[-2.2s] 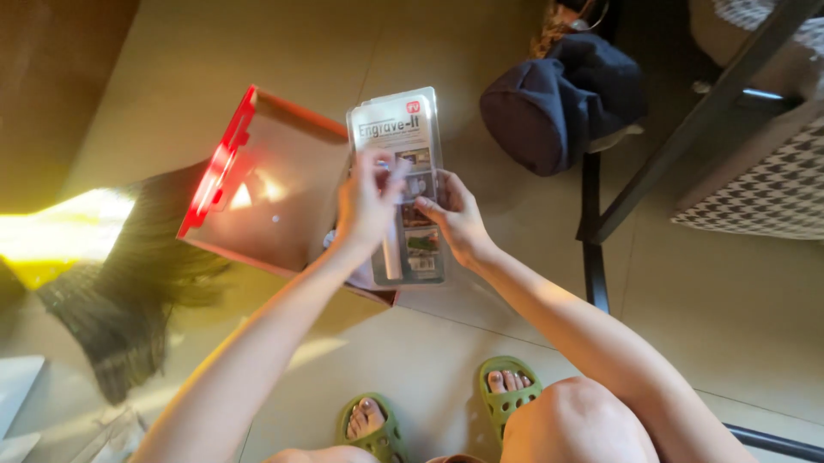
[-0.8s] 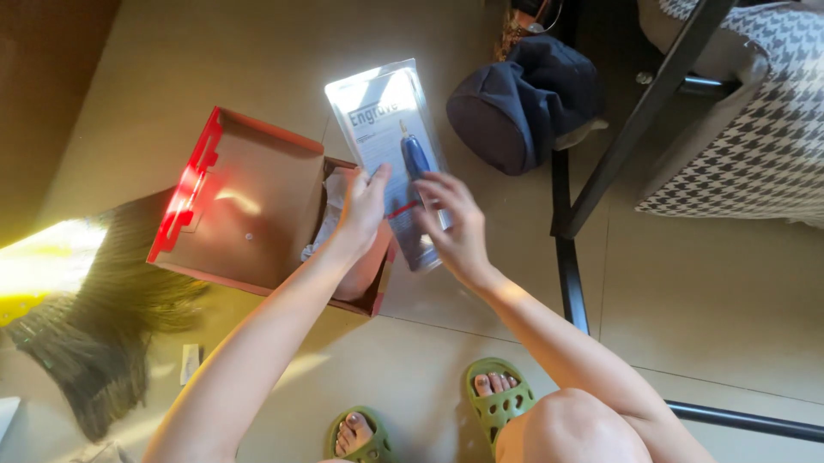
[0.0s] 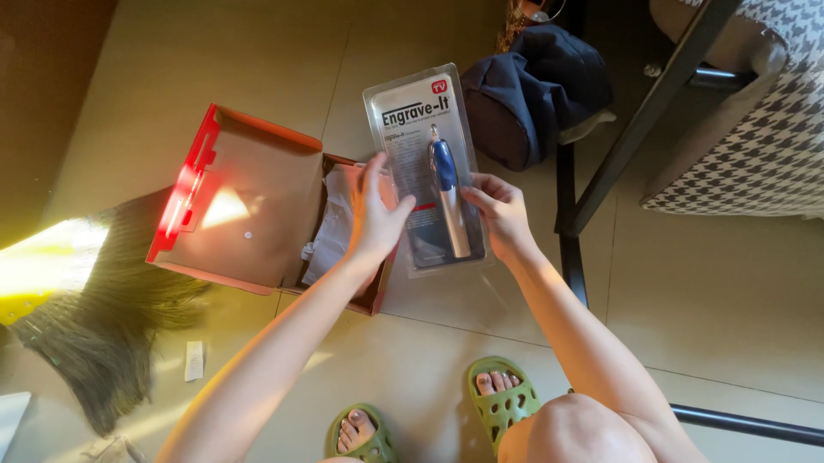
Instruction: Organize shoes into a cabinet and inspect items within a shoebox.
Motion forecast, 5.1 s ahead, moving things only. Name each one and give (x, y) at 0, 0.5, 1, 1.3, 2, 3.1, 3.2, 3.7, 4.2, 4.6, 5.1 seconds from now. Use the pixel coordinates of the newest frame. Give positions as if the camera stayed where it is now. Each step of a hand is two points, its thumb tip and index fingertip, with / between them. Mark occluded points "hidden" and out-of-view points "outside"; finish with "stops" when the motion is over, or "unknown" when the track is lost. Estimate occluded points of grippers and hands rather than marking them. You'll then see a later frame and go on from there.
Engrave-It pen blister pack: (425, 170) (440, 188) (510, 254) (541, 259) stops
beige folding umbrella: hidden hidden hidden hidden outside (804, 77) (740, 94) (498, 150) (507, 211) (493, 217) (489, 225)
beige umbrella sleeve: hidden hidden hidden hidden hidden (820, 190) (707, 242) (469, 297) (435, 157) (467, 159) (476, 160)
left hand: (414, 196)/(382, 155) (441, 192)/(446, 191) (484, 239)/(477, 226) (495, 215)/(493, 186) (596, 155)/(613, 135) (683, 108)/(640, 4) (688, 137)/(640, 26) (504, 223)/(485, 179) (432, 149)/(442, 120) (440, 167)/(449, 159) (463, 153)/(453, 156)
right hand: (464, 189)/(460, 182) (437, 234)/(447, 209) (541, 185)/(540, 174) (707, 163)/(703, 146) outside (657, 200)/(621, 202) (563, 244)/(551, 242) (517, 170)/(521, 135) (503, 205)/(498, 170) (483, 236)/(479, 179) (480, 231)/(480, 182)

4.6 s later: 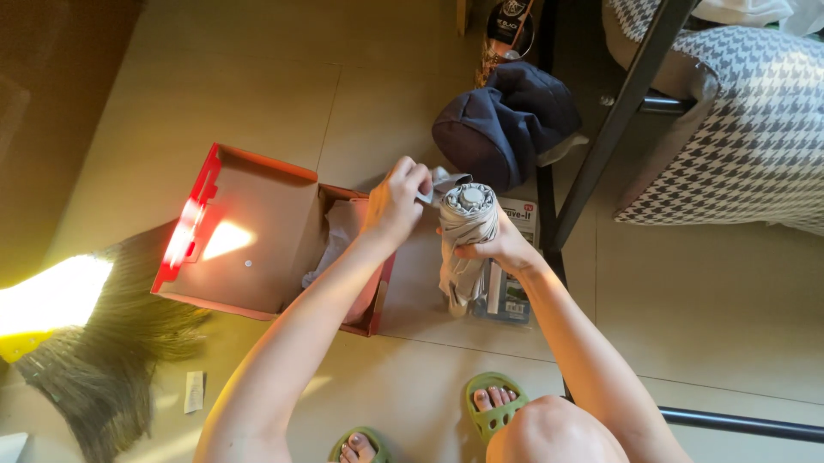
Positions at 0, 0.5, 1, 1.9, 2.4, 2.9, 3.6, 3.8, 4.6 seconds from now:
beige folding umbrella: (467, 238) (465, 246) (437, 214) (447, 217) (454, 221) (459, 226) (433, 235) (434, 236) (442, 241)
beige umbrella sleeve: (440, 186) (450, 187) (427, 153) (425, 147) (442, 142) (450, 156) (423, 168) (420, 160) (410, 85)
left hand: (416, 195)/(424, 187) (438, 181)/(429, 185) (403, 178)/(405, 157) (425, 197)/(424, 194) (425, 209)/(427, 206) (442, 207)/(436, 198) (441, 189)/(423, 177) (438, 193)/(430, 182) (431, 162)/(445, 147)
right hand: (459, 256)/(452, 204) (457, 252)/(455, 207) (430, 239)/(427, 173) (436, 199)/(447, 168) (444, 203)/(465, 177) (466, 197)/(465, 186) (419, 252)/(456, 208) (424, 265)/(438, 227) (433, 240)/(416, 209)

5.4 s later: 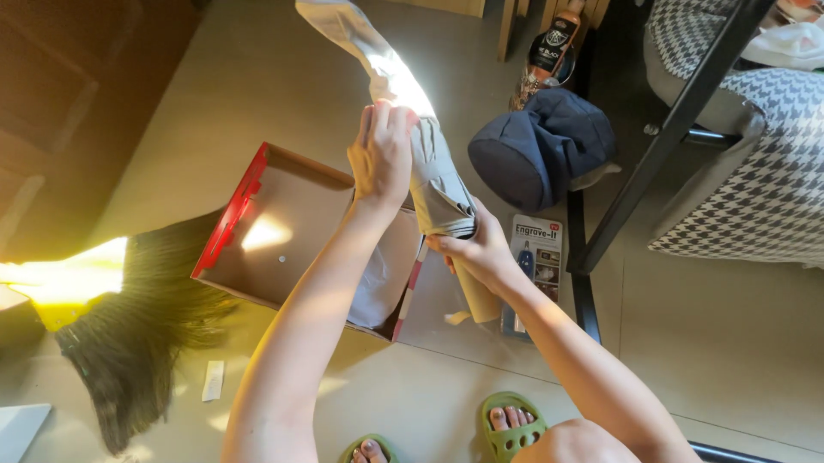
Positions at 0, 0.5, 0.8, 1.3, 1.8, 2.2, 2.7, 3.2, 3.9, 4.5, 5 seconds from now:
red cardboard shoebox: (306, 242) (306, 242) (306, 242) (306, 242) (315, 240) (289, 164) (284, 147) stops
beige folding umbrella: (445, 199) (475, 179) (460, 188) (469, 163) (453, 166) (448, 165) (422, 91) outside outside hidden hidden
beige umbrella sleeve: (373, 62) (446, 62) (424, 71) (444, 90) (440, 112) (440, 114) (404, 40) outside outside hidden hidden
left hand: (411, 120)/(411, 120) (438, 136)/(433, 125) (444, 136)/(447, 130) (454, 184)/(458, 182) (419, 295)/(403, 267) (400, 186)/(396, 168) (419, 124)/(426, 117) outside outside outside outside
right hand: (433, 241)/(442, 206) (458, 212)/(464, 191) (443, 227)/(461, 188) (454, 196)/(472, 168) (436, 193)/(456, 185) (438, 197)/(460, 182) (429, 130)/(434, 120) outside outside outside outside

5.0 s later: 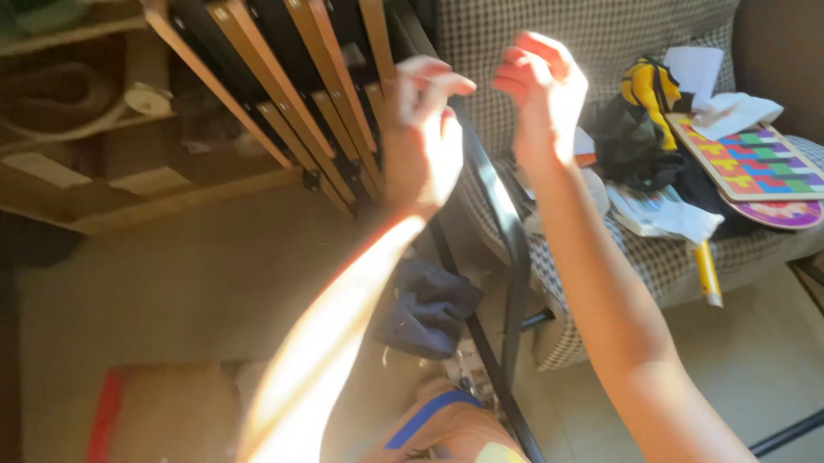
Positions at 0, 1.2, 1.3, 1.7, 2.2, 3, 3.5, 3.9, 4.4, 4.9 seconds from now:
white plastic bag: (586, 203) (570, 189) (571, 195) (383, 339) (377, 381) (385, 383) stops
dark olive fabric pouch: (631, 141) (631, 141) (631, 141) (631, 141) (631, 141) (639, 116) (541, 201) (361, 400) outside outside
left hand: (442, 112)/(463, 83) (584, 195)/(580, 183) (585, 217)/(589, 196) (381, 350)/(367, 342) (371, 370)/(356, 356) (583, 235)/(608, 213) (471, 229)/(450, 201) (262, 347)/(280, 324) outside outside
right hand: (519, 65)/(519, 49) (585, 184)/(573, 180) (593, 205)/(575, 193) (403, 348)/(397, 334) (503, 287)/(489, 277) (669, 124)/(658, 132) (510, 253)/(499, 232) (366, 318)/(359, 270) (295, 323)/(292, 303) (284, 404)/(262, 379)

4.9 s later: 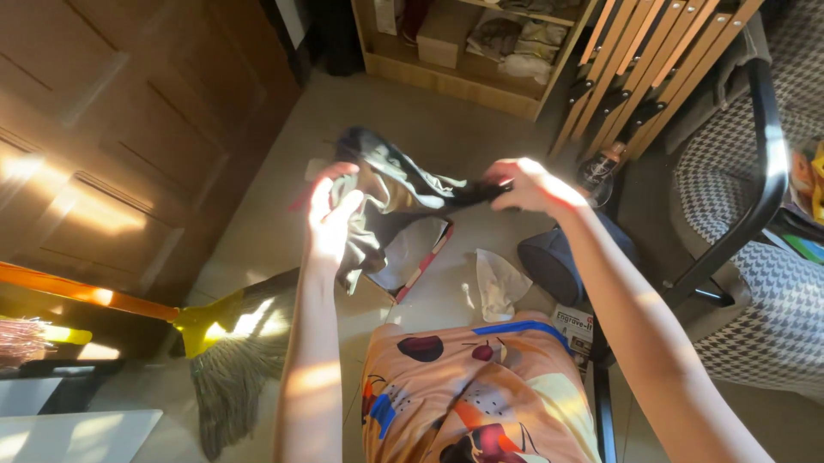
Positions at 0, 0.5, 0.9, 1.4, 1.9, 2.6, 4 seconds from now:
dark olive fabric pouch: (399, 193) (427, 234) (432, 240) (458, 204) (553, 177) (430, 231) (409, 250)
left hand: (356, 198)/(343, 173) (421, 199)/(410, 187) (413, 185)/(420, 168) (448, 190)/(461, 181) (424, 214)/(422, 210) (301, 245)/(298, 242) (390, 278)/(372, 270)
right hand: (495, 196)/(489, 173) (440, 180)/(440, 168) (437, 174)/(426, 180) (507, 117)/(503, 118) (686, 97)/(682, 100) (530, 224)/(539, 198) (420, 293)/(422, 293)

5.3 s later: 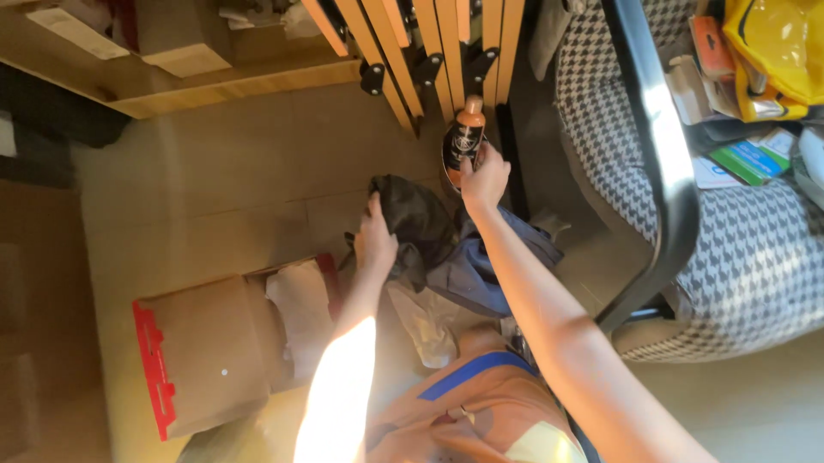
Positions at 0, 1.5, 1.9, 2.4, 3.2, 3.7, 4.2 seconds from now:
dark olive fabric pouch: (409, 225) (328, 249) stops
orange bottle with black label: (467, 135) (443, 225) (440, 237) stops
oval metal tin lid: (461, 159) (394, 250) (407, 258) (384, 298) (286, 341) (302, 362) (299, 362)
oval printed metal tin: (461, 183) hidden hidden (409, 298) (369, 305) stops
left hand: (389, 234)/(373, 190) (406, 266)/(387, 232) (412, 273)/(393, 228) (393, 312)/(363, 268) (295, 345)/(254, 343) (312, 367)/(275, 371) (311, 365)/(271, 367)
right hand: (463, 159)/(479, 142) (440, 237)/(451, 207) (445, 252)/(455, 214) (401, 285)/(393, 276) (407, 266)/(397, 262) (367, 284)/(366, 282) (387, 289)/(389, 292)

